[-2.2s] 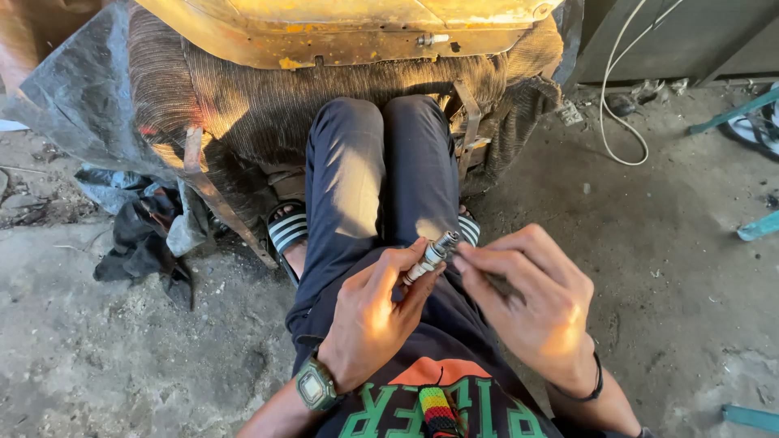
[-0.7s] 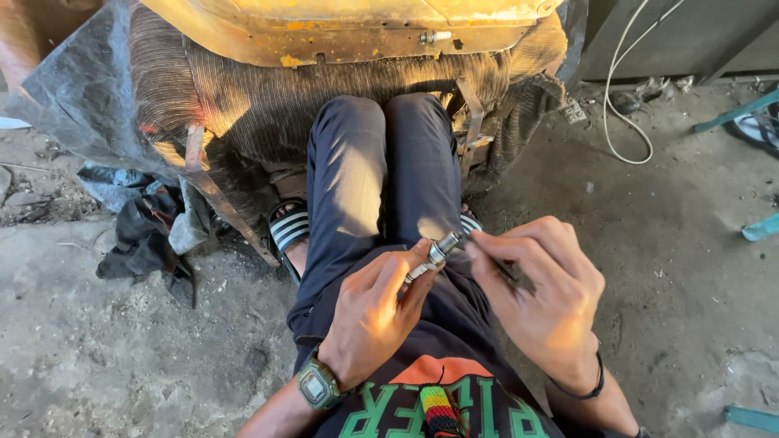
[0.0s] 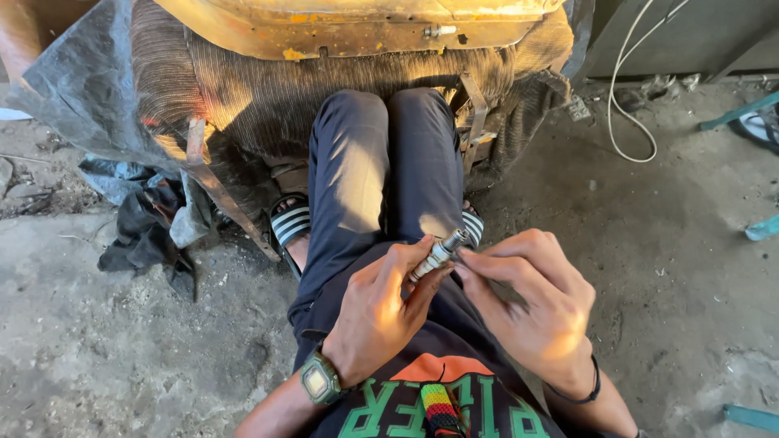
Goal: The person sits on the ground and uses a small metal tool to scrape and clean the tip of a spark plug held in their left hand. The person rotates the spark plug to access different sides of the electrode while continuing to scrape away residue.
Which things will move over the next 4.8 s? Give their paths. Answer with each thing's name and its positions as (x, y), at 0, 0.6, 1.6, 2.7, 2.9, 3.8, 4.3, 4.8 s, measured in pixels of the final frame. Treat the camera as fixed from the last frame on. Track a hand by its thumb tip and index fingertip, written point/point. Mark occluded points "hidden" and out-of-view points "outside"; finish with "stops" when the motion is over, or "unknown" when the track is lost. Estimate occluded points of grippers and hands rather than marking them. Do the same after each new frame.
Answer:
spark plug: (438, 254) (436, 246) (438, 248) (440, 253) (440, 254) (448, 268) (449, 258) (445, 266)
thin metal scraping tool: (480, 269) (464, 247) (474, 268) (468, 266) (459, 271) (466, 279) (468, 268) (469, 271)
left hand: (442, 277)/(429, 259) (432, 266)/(437, 251) (432, 263)/(442, 249) (430, 264)/(451, 259) (434, 268)/(448, 256) (431, 259)/(450, 306) (437, 264)/(466, 254) (428, 253)/(450, 302)
right hand: (466, 262)/(467, 260) (478, 257)/(485, 257) (462, 273)/(473, 265) (468, 280)/(465, 220) (469, 283)/(453, 223) (477, 296)/(445, 256) (474, 283)/(455, 242) (478, 285)/(448, 248)

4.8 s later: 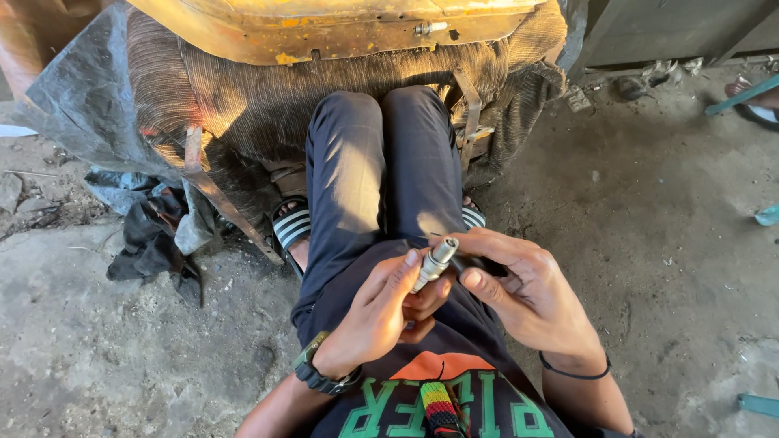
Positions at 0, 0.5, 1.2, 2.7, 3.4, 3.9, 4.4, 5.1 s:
left hand: (418, 250)/(443, 298) (420, 250)/(442, 301) (436, 267)/(451, 253) (426, 259)/(457, 283) (432, 268)/(461, 256) (444, 278)/(445, 250) (431, 267)/(467, 246) (430, 262)/(466, 261)

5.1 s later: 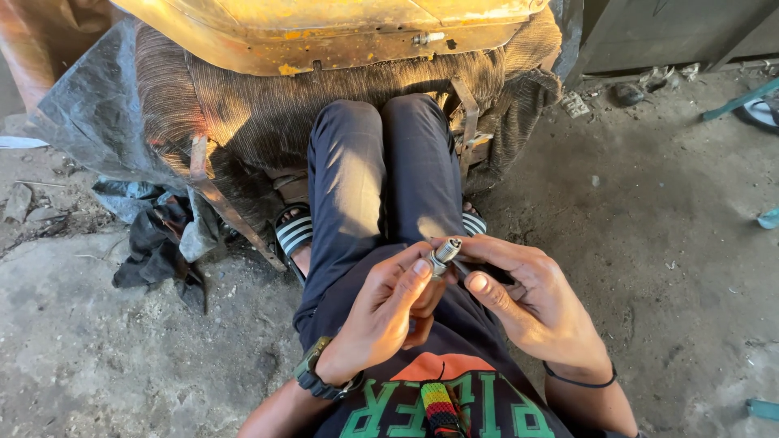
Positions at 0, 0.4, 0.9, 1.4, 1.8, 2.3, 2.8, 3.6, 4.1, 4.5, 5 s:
spark plug: (442, 257) (441, 257) (441, 257) (440, 257) (443, 258) (442, 259) (442, 257) (425, 245) (405, 239) (434, 251) (434, 257)
thin metal scraping tool: (461, 268) (460, 267) (460, 268) (460, 269) (462, 270) (462, 271) (461, 270) (460, 261) (454, 252) (454, 261) (454, 264)
left hand: (426, 260)/(462, 260) (432, 266)/(456, 255) (431, 266)/(456, 252) (434, 270)/(452, 253) (428, 268)/(459, 258) (436, 270)/(457, 255) (432, 267)/(456, 250) (431, 258)/(438, 273) (412, 248)/(425, 251) (430, 263)/(455, 252) (441, 270)/(441, 268)
right hand: (470, 280)/(449, 247) (468, 278)/(443, 244) (469, 280)/(440, 245) (467, 282)/(438, 246) (470, 282)/(441, 248) (468, 284)/(438, 249) (469, 283)/(440, 247) (448, 275)/(447, 222) (447, 269)/(446, 227) (462, 273)/(434, 239) (461, 273)/(434, 235)

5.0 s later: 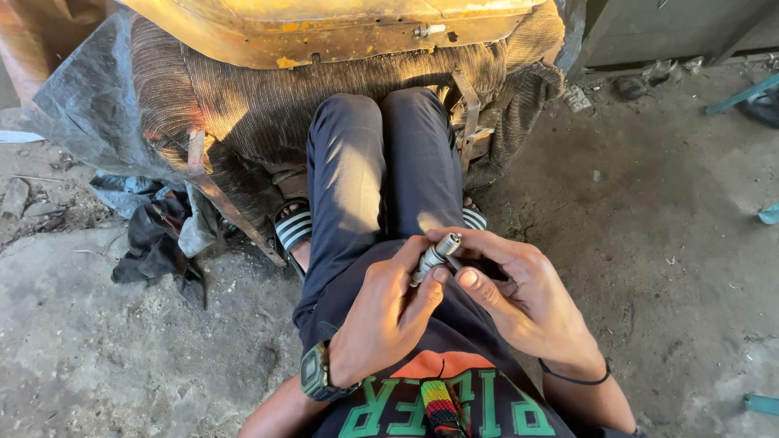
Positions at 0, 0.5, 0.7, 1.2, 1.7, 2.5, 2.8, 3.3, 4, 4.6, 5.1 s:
thin metal scraping tool: (455, 264) (469, 259) (469, 260) (469, 262) (470, 259) (470, 260) (472, 262) (469, 269) stops
left hand: (442, 270)/(442, 267) (441, 272)/(462, 263) (440, 272)/(462, 255) (442, 273)/(456, 257) (441, 274)/(452, 259) (442, 275)/(448, 261) (446, 281)/(448, 246) (450, 279)/(440, 249) (445, 280)/(453, 266) (437, 277)/(474, 274) (439, 273)/(471, 252)
right hand: (462, 274)/(435, 234) (478, 277)/(439, 231) (478, 274)/(439, 237) (482, 271)/(442, 238) (479, 276)/(440, 237) (480, 275)/(442, 238) (480, 278)/(438, 234) (479, 283)/(440, 238) (478, 284)/(441, 243) (477, 280)/(442, 247) (480, 283)/(447, 245)

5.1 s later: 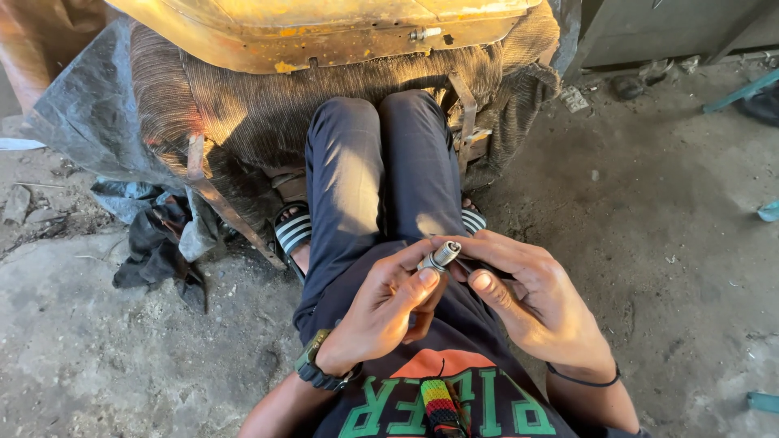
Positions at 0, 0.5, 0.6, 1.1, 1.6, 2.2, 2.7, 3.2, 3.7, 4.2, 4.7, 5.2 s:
spark plug: (438, 258) (429, 250) (431, 252) (429, 260) (428, 267) (431, 262) (433, 260) (423, 258) (418, 259) (422, 262) stops
thin metal scraping tool: (464, 266) (470, 251) (473, 250) (469, 263) (472, 270) (471, 271) (470, 269) (465, 266) (453, 261) (455, 267) stops
left hand: (434, 269)/(467, 249) (426, 258)/(456, 264) (427, 256)/(455, 271) (436, 268)/(450, 269) (441, 277)/(448, 263) (444, 276)/(440, 243) (441, 276)/(440, 240) (434, 268)/(440, 245) (422, 263)/(435, 252) (425, 265)/(440, 252) (432, 274)/(430, 261) (436, 278)/(431, 256)
right hand: (475, 279)/(443, 242) (484, 255)/(465, 247) (472, 254)/(465, 247) (466, 266)/(465, 256) (470, 270)/(469, 262) (465, 268)/(466, 259) (461, 270)/(463, 259) (464, 268)/(465, 255) (465, 280)/(451, 225) (468, 278)/(434, 234) (463, 283)/(436, 238) (461, 283)/(437, 235)

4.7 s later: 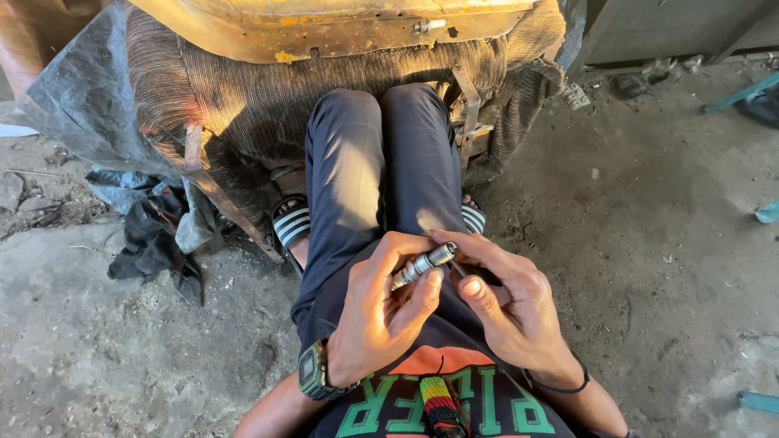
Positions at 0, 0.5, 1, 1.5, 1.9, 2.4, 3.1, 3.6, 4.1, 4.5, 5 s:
spark plug: (425, 263) (426, 263) (436, 261) (425, 259) (425, 261) (430, 262) (448, 252) (431, 253) (427, 247) (431, 255) (436, 255)
thin metal scraping tool: (459, 269) (458, 268) (458, 266) (455, 265) (457, 267) (456, 267) (457, 265) (459, 259) (486, 257) (461, 261) (457, 261)
left hand: (436, 273)/(434, 260) (440, 277)/(435, 254) (444, 281)/(434, 246) (433, 266)/(439, 255) (432, 267)/(435, 262) (439, 280)/(433, 249) (440, 275)/(439, 247) (439, 268)/(436, 246) (438, 262)/(436, 246) (441, 267)/(439, 248) (443, 274)/(440, 240)
right hand: (468, 283)/(440, 236) (466, 283)/(441, 233) (465, 279)/(440, 234) (463, 279)/(442, 232) (465, 282)/(441, 235) (465, 281)/(440, 234) (463, 279)/(438, 238) (469, 278)/(456, 227) (490, 270)/(468, 234) (474, 273)/(452, 223) (469, 273)/(445, 230)

